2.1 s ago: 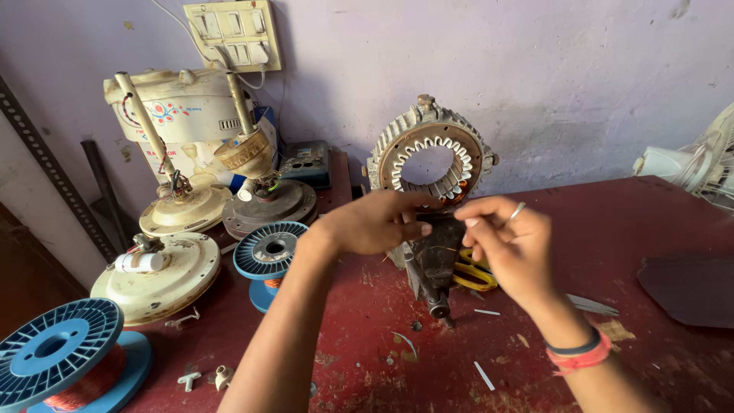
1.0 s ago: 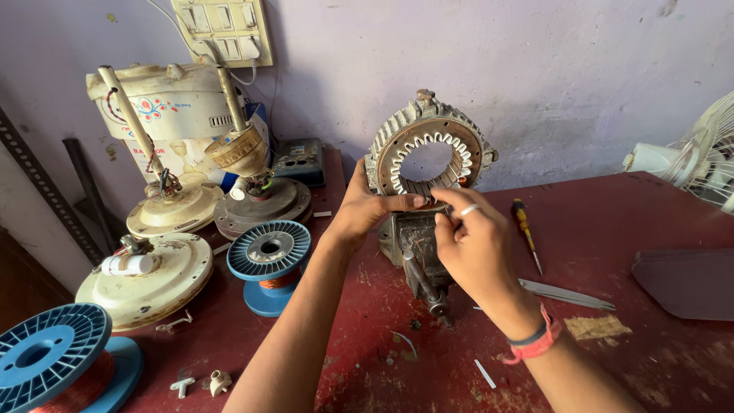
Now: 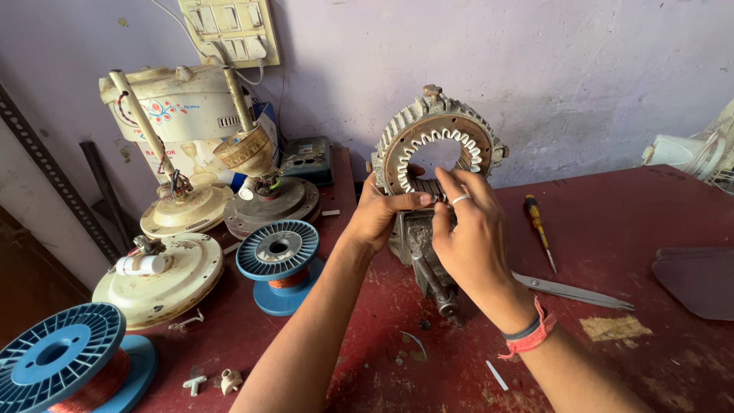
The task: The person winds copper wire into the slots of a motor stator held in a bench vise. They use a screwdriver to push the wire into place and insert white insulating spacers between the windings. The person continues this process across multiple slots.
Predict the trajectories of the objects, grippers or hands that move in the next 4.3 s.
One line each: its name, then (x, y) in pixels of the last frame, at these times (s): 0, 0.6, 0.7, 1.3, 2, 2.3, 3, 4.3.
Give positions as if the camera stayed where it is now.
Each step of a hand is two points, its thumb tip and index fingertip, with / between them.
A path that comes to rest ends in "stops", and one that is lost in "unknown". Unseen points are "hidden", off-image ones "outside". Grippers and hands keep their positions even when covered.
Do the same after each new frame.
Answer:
left hand: (426, 201)/(417, 173) (426, 202)/(421, 171) (425, 198)/(417, 168) (425, 201)/(417, 172) (422, 201)/(418, 170) (408, 192)/(413, 168) (415, 201)/(414, 173) (422, 205)/(419, 180)
right hand: (443, 204)/(440, 169) (441, 211)/(431, 168) (440, 203)/(436, 162) (442, 213)/(436, 170) (440, 213)/(436, 196) stops

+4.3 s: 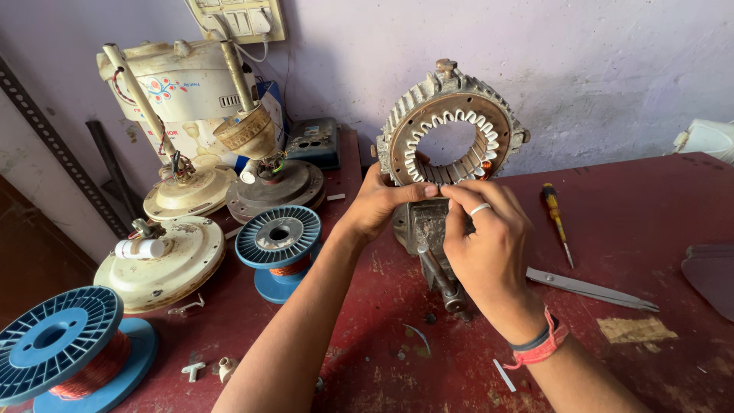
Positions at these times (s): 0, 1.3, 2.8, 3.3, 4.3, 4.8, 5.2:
thin copper wire strand: (442, 190) (444, 191) (447, 197) (458, 192) (445, 191) stops
left hand: (430, 193)/(428, 166) (432, 190)/(430, 162) (435, 196)/(435, 173) (435, 195)/(435, 171) (437, 192)/(438, 176) (441, 193)/(442, 177) (439, 193)/(437, 171)
right hand: (455, 201)/(448, 188) (451, 192)/(454, 181) (457, 202)/(455, 201) (479, 187)/(495, 187) (456, 192)/(454, 160) (457, 193)/(454, 162) (455, 186)/(453, 164)

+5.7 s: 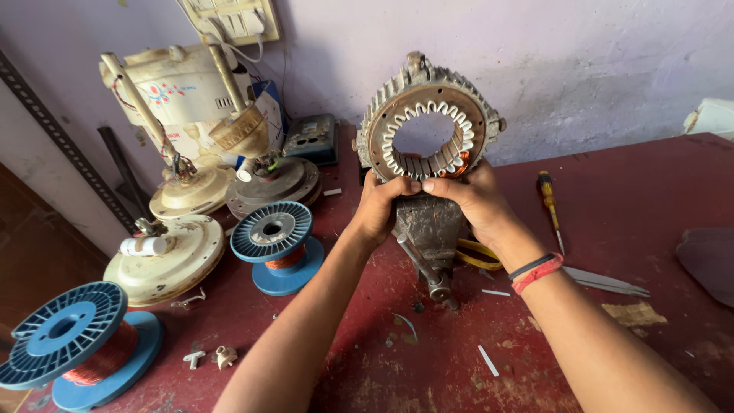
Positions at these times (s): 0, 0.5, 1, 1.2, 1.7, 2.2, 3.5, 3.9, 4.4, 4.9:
small blue spool of copper wire: (275, 244) (275, 244) (275, 244) (275, 244) (275, 244) (275, 244) (215, 215) (264, 239) (272, 275) (268, 267)
thin copper wire strand: (421, 185) (412, 195) (402, 209) (397, 215) (418, 297) (443, 343) (507, 332) (485, 347) (490, 264) (467, 184)
left hand: (413, 185)/(418, 172) (411, 186)/(414, 172) (409, 185)/(414, 175) (408, 182)/(413, 175) (413, 185)/(419, 171) (393, 164)/(381, 138) (187, 200)/(173, 186) (266, 228)/(252, 196) (301, 278)/(283, 225) (431, 200)/(400, 209)
right hand: (430, 185)/(431, 154) (467, 157)/(438, 139) (431, 236)/(435, 210) (392, 231)/(403, 231) (448, 373)/(448, 358) (485, 396)/(461, 362) (551, 379)/(538, 371) (554, 411)/(542, 394) (514, 280)/(511, 255) (505, 174)/(510, 176)

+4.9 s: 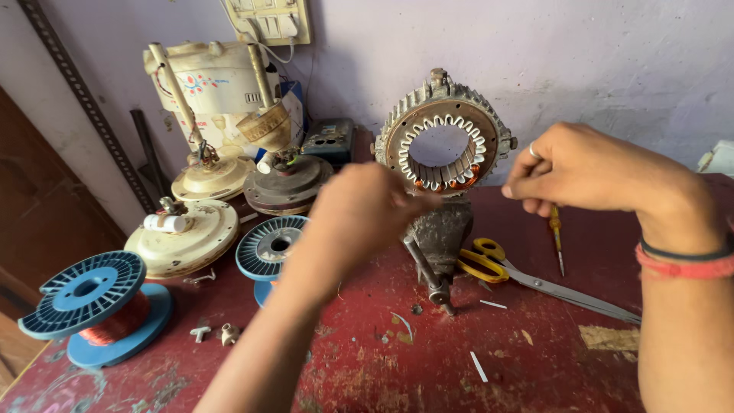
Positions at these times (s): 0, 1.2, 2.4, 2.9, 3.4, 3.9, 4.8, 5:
thin copper wire strand: (473, 195) (430, 186) (429, 190) (429, 187) (422, 194) (427, 187) (431, 186) (436, 196)
left hand: (437, 205)/(407, 212) (444, 202)/(414, 211) (436, 228)/(418, 233) (403, 184)/(416, 185) (410, 200)/(411, 197) (404, 186)/(416, 188) (416, 172)/(392, 175) (406, 151)/(355, 118)
right hand: (509, 190)/(514, 192) (503, 95)/(444, 153) (505, 98)/(434, 124) (508, 95)/(440, 143) (503, 93)/(437, 127) (500, 93)/(430, 116) stops

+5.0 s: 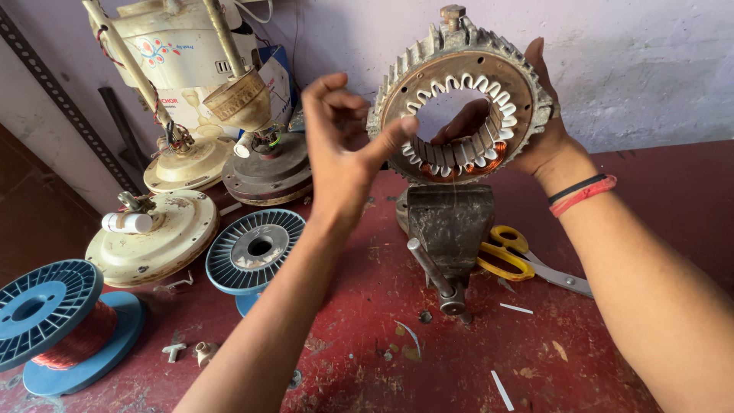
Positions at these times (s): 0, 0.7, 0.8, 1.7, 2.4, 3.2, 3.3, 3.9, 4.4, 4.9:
thin copper wire strand: (453, 184) (446, 177) (425, 182) (433, 180) (438, 176) (442, 178) (442, 178) (451, 205) (439, 184) (442, 185)
left hand: (416, 128)/(347, 85) (425, 169)/(412, 127) (425, 167)/(416, 125) (425, 170)/(416, 126) (425, 171)/(409, 123) (427, 171)/(427, 140) (428, 171)/(429, 143) (432, 179)/(426, 139) (433, 178)/(433, 146) (432, 181)/(435, 154)
right hand: (545, 41)/(451, 79) (497, 144)/(498, 152) (430, 195)/(430, 177) (439, 187)/(441, 179) (455, 177)/(448, 161) (450, 184)/(455, 170) (450, 182)/(457, 170) (457, 224)/(455, 223) (441, 207)/(443, 179) (445, 196)/(446, 180)

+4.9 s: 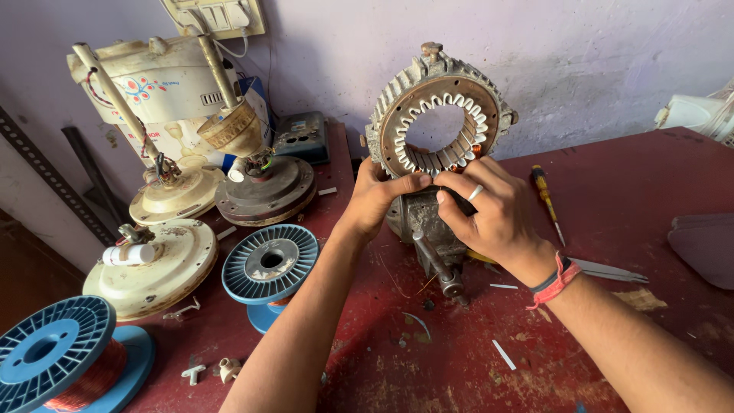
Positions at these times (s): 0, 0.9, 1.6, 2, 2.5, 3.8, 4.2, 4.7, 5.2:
yellow-handled screwdriver: (547, 202) (547, 202) (627, 97) (578, 201) (538, 201) (569, 177) (547, 189) (515, 196) (503, 248)
thin copper wire strand: (434, 184) (427, 228) (429, 228) (431, 227) (432, 227) (435, 219) stops
left hand: (424, 181)/(421, 159) (426, 180)/(403, 150) (424, 181)/(408, 156) (424, 182)/(410, 153) (423, 180)/(409, 152) (424, 185)/(420, 159) (424, 186)/(420, 159) (424, 183)/(417, 156) (418, 173)/(415, 152)
right hand: (439, 192)/(439, 178) (533, 190)/(555, 180) (570, 135)/(574, 141) (492, 185)/(509, 170) (472, 184)/(473, 178) (474, 179)/(486, 166) (462, 180)/(470, 170) (447, 182)/(452, 172) (448, 196)/(456, 194)

